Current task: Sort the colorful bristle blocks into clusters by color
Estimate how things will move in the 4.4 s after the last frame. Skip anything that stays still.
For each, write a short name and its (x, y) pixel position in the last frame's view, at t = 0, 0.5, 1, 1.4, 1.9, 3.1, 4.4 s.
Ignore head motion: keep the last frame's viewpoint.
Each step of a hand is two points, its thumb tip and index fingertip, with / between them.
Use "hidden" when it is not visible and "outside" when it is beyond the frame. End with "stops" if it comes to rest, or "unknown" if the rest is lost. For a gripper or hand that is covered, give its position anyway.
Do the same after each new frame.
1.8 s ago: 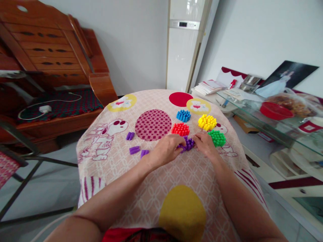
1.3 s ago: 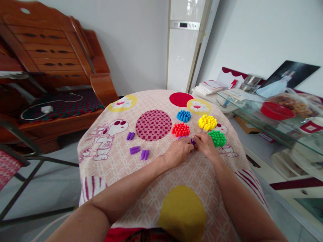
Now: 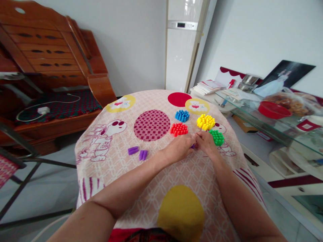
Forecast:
purple block: (133, 150) (133, 150) (133, 150) (133, 150) (133, 150) (161, 144) hidden
left hand: (192, 149)/(194, 148) (191, 150)/(193, 146) (143, 153)/(148, 150) (147, 154)/(149, 154) (180, 151)/(180, 154) (161, 148)/(166, 143) (170, 129)/(171, 126)
right hand: (194, 134)/(197, 143) (194, 134)/(196, 142) (194, 135)/(195, 142) (193, 135)/(195, 142) (194, 135)/(195, 142) (193, 135)/(195, 142) (222, 123)/(217, 124)

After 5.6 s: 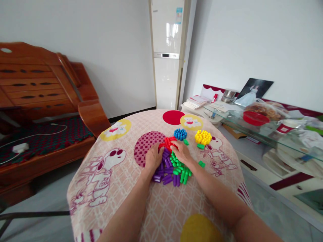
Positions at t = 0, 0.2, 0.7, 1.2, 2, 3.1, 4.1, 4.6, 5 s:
pile of colorful blocks: (172, 163) (170, 165) (171, 165) (169, 166) (167, 168) (161, 161) (160, 151) (160, 157) (161, 157)
left hand: (162, 147)/(161, 143) (156, 144)/(158, 141) (158, 145)/(158, 141) (157, 143)/(157, 138) (155, 141)/(156, 137) (150, 141)/(152, 138) (156, 166)/(152, 146) (158, 148)/(157, 132) (164, 189)/(155, 161)
right hand: (172, 145)/(170, 144) (166, 155)/(161, 150) (204, 131)/(205, 131) (173, 135)/(171, 132) (166, 150)/(164, 145) (163, 155)/(163, 141) (170, 145)/(169, 139) (164, 162)/(159, 156) (186, 185)/(181, 158)

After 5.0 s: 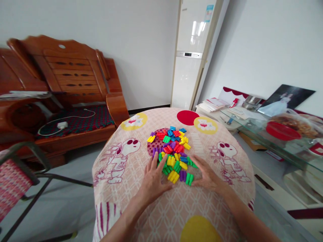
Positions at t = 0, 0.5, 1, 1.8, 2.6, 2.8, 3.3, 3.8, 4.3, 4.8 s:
pile of colorful blocks: (172, 153) (165, 146) (167, 147) (166, 146) stops
left hand: (171, 183)/(166, 156) (148, 143)/(151, 131) (163, 133)/(163, 128) (161, 176)/(163, 155) (153, 177)/(156, 174) (153, 162)/(157, 160) (162, 145)/(163, 145) (162, 150)/(163, 150) (165, 151)/(165, 150) (169, 145)/(170, 144)
right hand: (192, 185)/(191, 158) (172, 153)/(170, 144) (174, 140)/(171, 135) (187, 139)/(185, 137) (183, 143)/(180, 142) (181, 143)/(178, 142) (188, 139)/(186, 141) (187, 139)/(185, 142) (182, 141)/(180, 143) (182, 140)/(180, 141)

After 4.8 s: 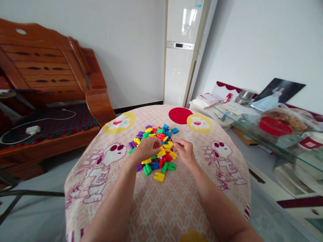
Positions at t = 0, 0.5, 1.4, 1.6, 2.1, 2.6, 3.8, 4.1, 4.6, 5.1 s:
yellow block: hidden (175, 149) (210, 139) (211, 139) (211, 139) (211, 139) hidden hidden hidden hidden
yellow block: hidden hidden hidden hidden (169, 146) (206, 139) hidden hidden hidden hidden
yellow block: hidden hidden hidden hidden hidden (171, 144) (176, 147) (188, 143) (204, 140) (206, 141)
left hand: (159, 149)/(160, 149) (173, 148)/(175, 145) (168, 150)/(168, 147) (167, 152)/(170, 148) (167, 149)/(172, 145) (167, 144)/(170, 141) (160, 140)/(162, 138) (159, 139)/(162, 138) (159, 139)/(162, 138) (162, 139)/(165, 137)
right hand: (173, 144)/(171, 144) (177, 151)/(175, 151) (214, 141)/(217, 137) (194, 139)/(192, 138) (171, 151)/(169, 150) (209, 142)/(208, 141) (173, 148)/(173, 148) (188, 145)/(187, 143) (207, 142)/(206, 143) (208, 140)/(209, 141)

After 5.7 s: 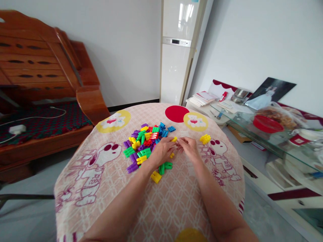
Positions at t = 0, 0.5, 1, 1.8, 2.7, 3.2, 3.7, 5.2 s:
yellow block: (175, 140) (175, 142) (209, 133) (209, 141) hidden hidden hidden hidden
yellow block: hidden hidden hidden hidden (147, 136) (171, 142) (204, 134) hidden
yellow block: hidden hidden hidden hidden hidden hidden (144, 129) (149, 124)
left hand: (173, 147)/(177, 147) (177, 155)/(184, 155) (173, 149)/(178, 147) (163, 139)/(167, 138) (146, 138)/(149, 134) (168, 141)/(171, 138) (166, 140)/(169, 137) (149, 128)/(152, 129)
right hand: (178, 139)/(177, 142) (179, 144)/(178, 144) (212, 135)/(210, 134) (214, 137)/(212, 137) (198, 137)/(196, 137) (176, 143)/(173, 140) (208, 136)/(207, 134) (191, 140)/(188, 139)

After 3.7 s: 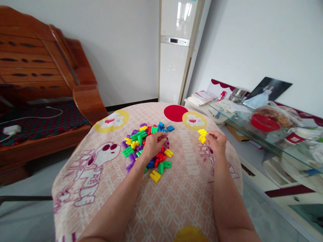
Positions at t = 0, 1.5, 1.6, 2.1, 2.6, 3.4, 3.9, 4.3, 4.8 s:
yellow block: (143, 128) (148, 124) (158, 125) (177, 141) hidden hidden hidden hidden hidden
yellow block: hidden hidden hidden hidden (128, 142) (130, 141) (162, 138) (174, 147) (193, 134)
left hand: (165, 139)/(168, 136) (148, 128)/(151, 128) (154, 129)/(158, 130) (177, 149)/(180, 146) (172, 144)/(174, 140) (129, 142)/(130, 139) (160, 139)/(162, 133) (171, 145)/(176, 139) (171, 142)/(175, 137)
right hand: (207, 135)/(206, 133) (190, 139)/(187, 138) (187, 139)/(184, 138) (181, 140)/(180, 139) unknown

